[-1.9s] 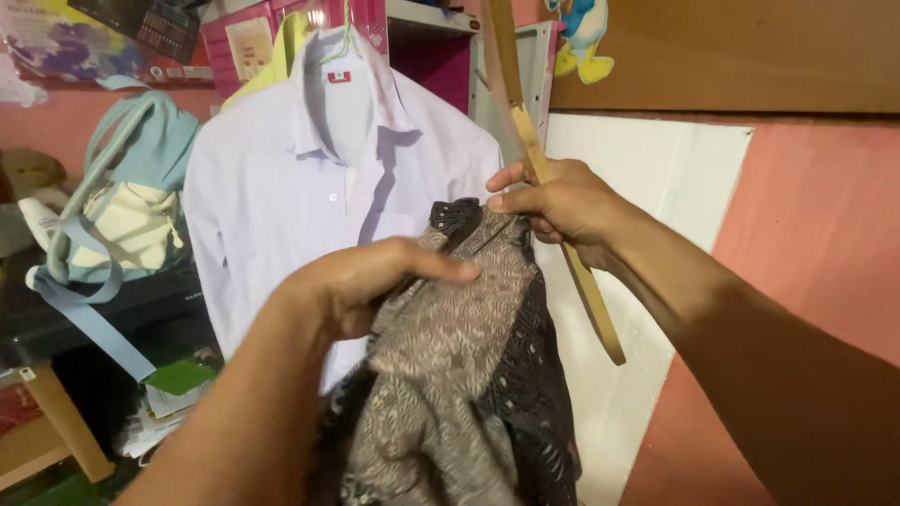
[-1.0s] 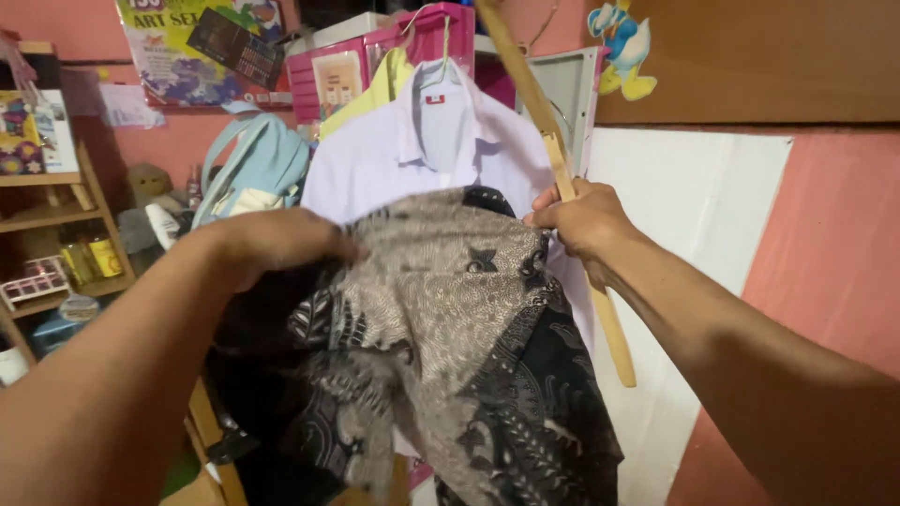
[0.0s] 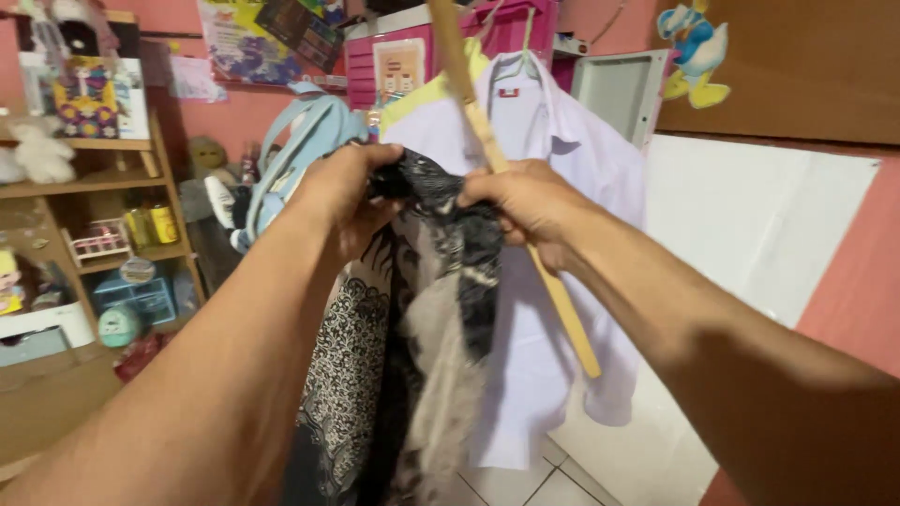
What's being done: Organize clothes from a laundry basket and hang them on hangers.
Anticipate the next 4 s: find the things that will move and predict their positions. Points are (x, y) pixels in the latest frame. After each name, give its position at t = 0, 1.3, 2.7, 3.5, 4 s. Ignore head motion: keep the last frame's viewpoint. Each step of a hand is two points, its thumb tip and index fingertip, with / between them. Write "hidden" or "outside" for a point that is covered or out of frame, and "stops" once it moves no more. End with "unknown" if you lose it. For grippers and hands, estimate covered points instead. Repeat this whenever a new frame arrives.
black and beige batik shirt: (408, 330) (414, 246) (436, 216) stops
wooden hanger: (488, 148) (406, 104) (439, 90) (436, 97) (443, 94)
lavender collared shirt: (541, 267) (541, 267) (548, 236) (556, 233) (562, 229)
left hand: (391, 144)/(395, 150) (393, 94)/(417, 113) (430, 81)/(446, 94) (427, 86)/(444, 99) (434, 84)/(451, 95)
right hand: (457, 199)/(463, 199) (428, 133)/(450, 150) (526, 77)/(537, 88) (531, 51)/(546, 42) (530, 43)/(546, 39)

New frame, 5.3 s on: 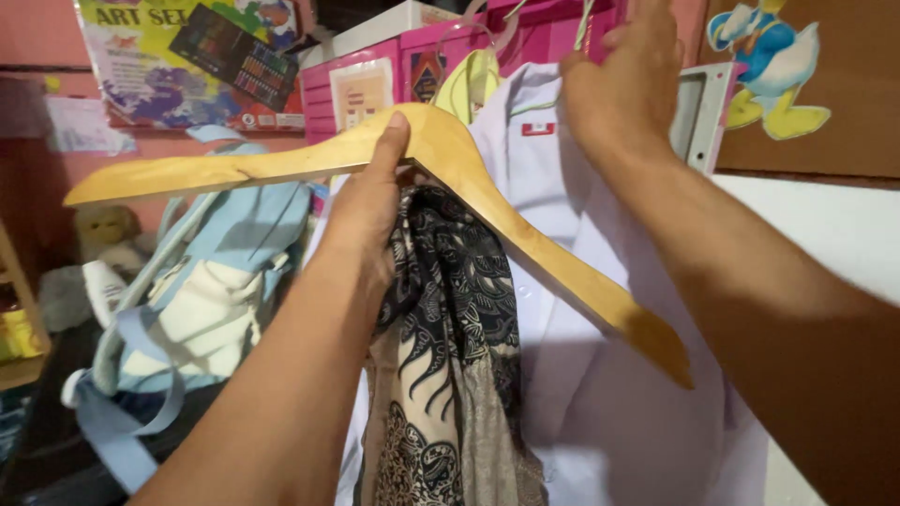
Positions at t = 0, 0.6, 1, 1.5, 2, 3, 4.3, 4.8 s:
black and beige batik shirt: (447, 344) outside outside outside outside outside hidden hidden
wooden hanger: (415, 135) (259, 230) (18, 293) outside outside outside hidden hidden
lavender collared shirt: (591, 323) outside outside outside outside outside (615, 369) (587, 250)
green wire hanger: (579, 49) (580, 95) hidden hidden hidden hidden (602, 65) (609, 61)
left hand: (397, 119)/(425, 145) (219, 217)/(284, 235) outside outside outside outside (516, 38)/(509, 56) outside
right hand: (578, 58)/outside (284, 372)/(285, 354) (73, 478)/(74, 455) outside outside outside (660, 62)/(653, 80) (622, 79)/(628, 90)

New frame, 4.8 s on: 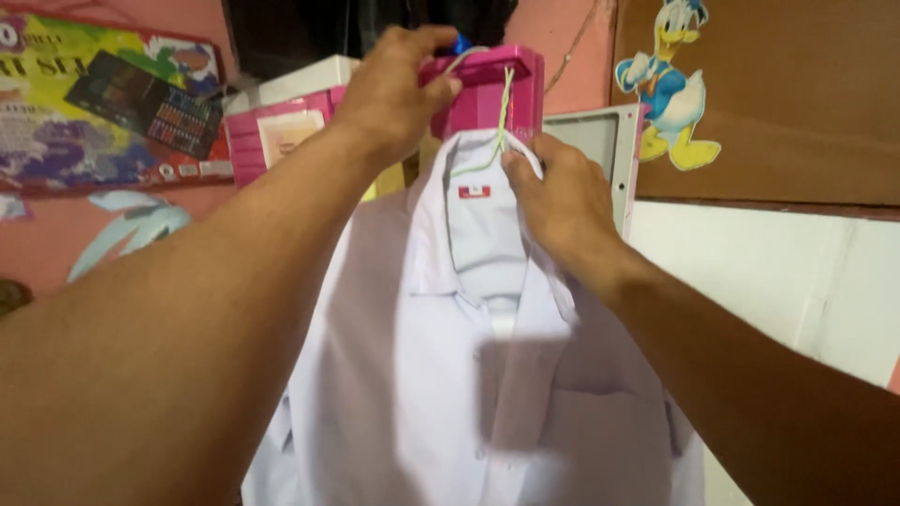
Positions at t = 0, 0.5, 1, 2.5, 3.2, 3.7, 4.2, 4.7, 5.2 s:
lavender collared shirt: (471, 358) (456, 309) (471, 313) (466, 315) (450, 285) (451, 299) (443, 300) (439, 327) (449, 353)
green wire hanger: (502, 134) (506, 130) (520, 132) (520, 129) (525, 138) (517, 142) (516, 136) (505, 187) (498, 206)
left hand: (455, 82)/(447, 32) (448, 114)/(474, 58) (458, 81)/(465, 64) (466, 91)/(498, 61) (460, 99)/(492, 56) (454, 82)/(474, 71) (461, 74)/(478, 74) (451, 61)/(466, 56) (477, 46)/(525, 133)
right hand: (510, 158)/(519, 164) (503, 165)/(522, 154) (514, 158)/(529, 154) (519, 149)/(531, 105) (519, 164)/(529, 106) (512, 162)/(527, 104) (515, 166)/(525, 101) (509, 210)/(515, 164) (495, 232)/(489, 202)

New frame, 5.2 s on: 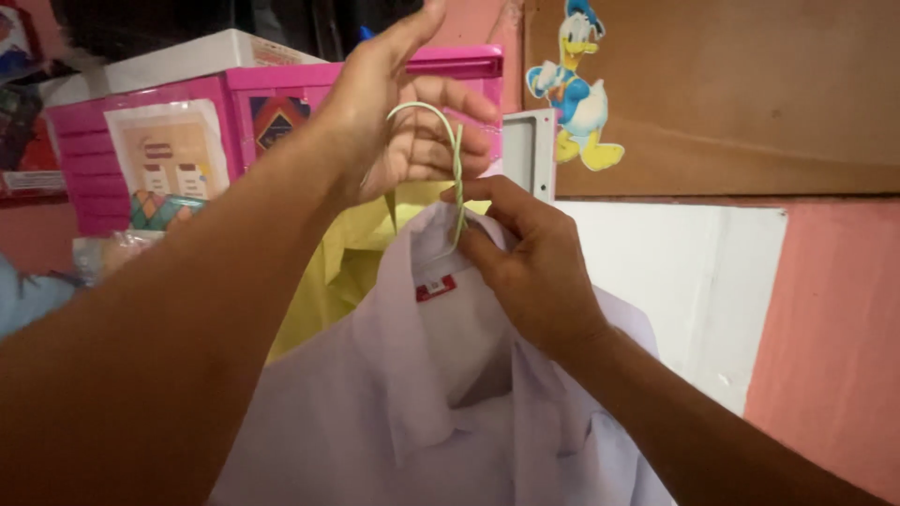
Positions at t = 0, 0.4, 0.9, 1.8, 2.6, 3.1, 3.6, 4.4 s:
lavender collared shirt: (443, 415) (446, 439) outside outside outside outside (790, 340) (698, 268)
green wire hanger: (458, 204) (451, 224) (524, 288) outside outside outside (783, 151) (691, 156)
pink cabinet door with grey inner face: (527, 152) (527, 152) (527, 152) (527, 152) (527, 152) (527, 152) (527, 152) (564, 167)
left hand: outside/(482, 114) (434, 47)/(456, 146) (504, 120)/(503, 188) outside outside outside/(879, 272) (664, 224)/(650, 229) (587, 211)/(583, 202)
right hand: (457, 235)/(447, 198) (454, 262)/(439, 229) (520, 338)/(496, 298) outside outside outside (863, 200)/(859, 213) (717, 186)/(721, 201)

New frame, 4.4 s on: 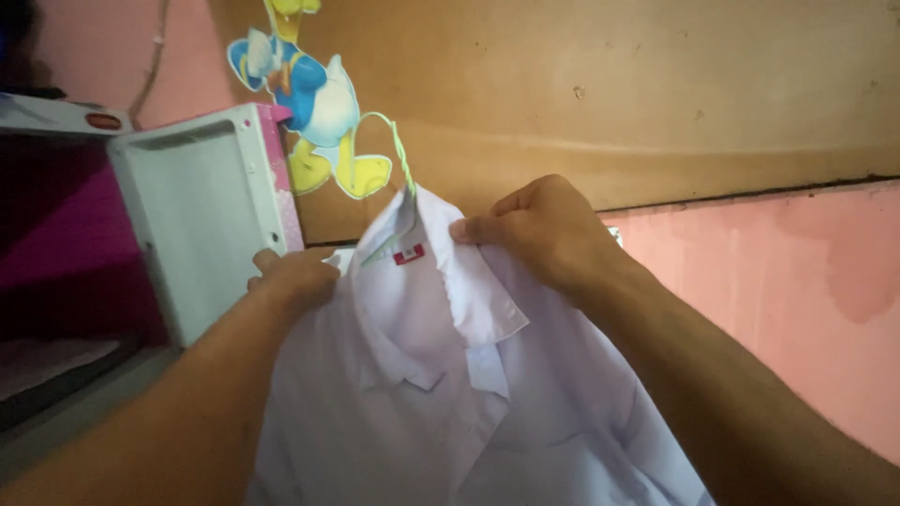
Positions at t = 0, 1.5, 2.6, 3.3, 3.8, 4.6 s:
lavender collared shirt: (464, 401) (457, 350) (333, 349) (299, 381) (249, 431) outside
green wire hanger: (409, 183) (382, 119) (167, 103) (128, 160) (29, 178) hidden
pink cabinet door with grey inner face: (208, 225) (145, 235) (101, 254) (86, 260) (70, 258) outside
left hand: (333, 273)/(332, 256) (217, 325)/(153, 253) (181, 342)/(116, 262) (179, 353)/(112, 267) (155, 372)/(92, 318) unknown
right hand: (464, 233)/(480, 256) (440, 161)/(471, 164) (232, 140)/(238, 105) (211, 208)/(232, 203) (234, 319)/(243, 308) outside/(16, 482)

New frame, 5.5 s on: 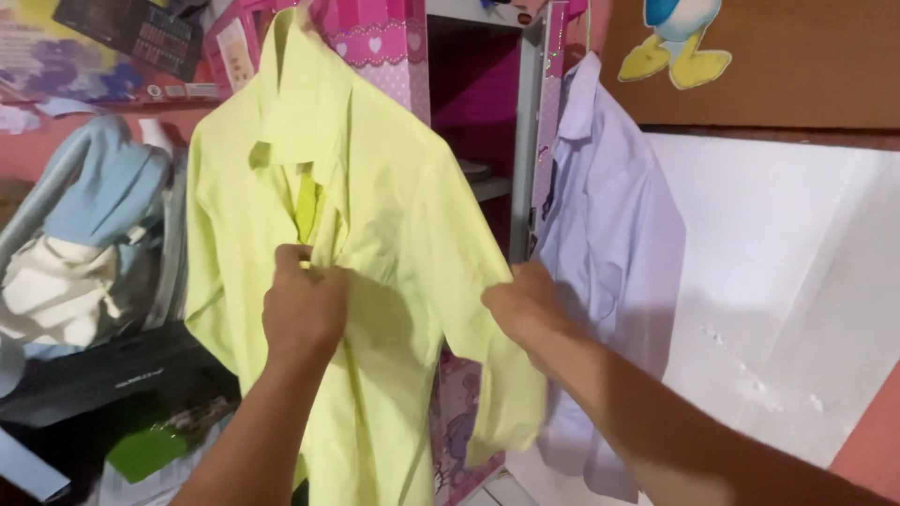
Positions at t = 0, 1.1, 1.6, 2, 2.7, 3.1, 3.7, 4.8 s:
wooden hanger: hidden hidden outside outside outside outside outside (19, 455)
yellow collared shirt: (352, 267) (331, 334) (310, 335) stops
left hand: (331, 268)/(310, 261) (220, 439)/(219, 428) outside outside outside outside outside outside
right hand: (483, 294)/(481, 291) (535, 368)/(527, 331) outside outside outside outside outside outside

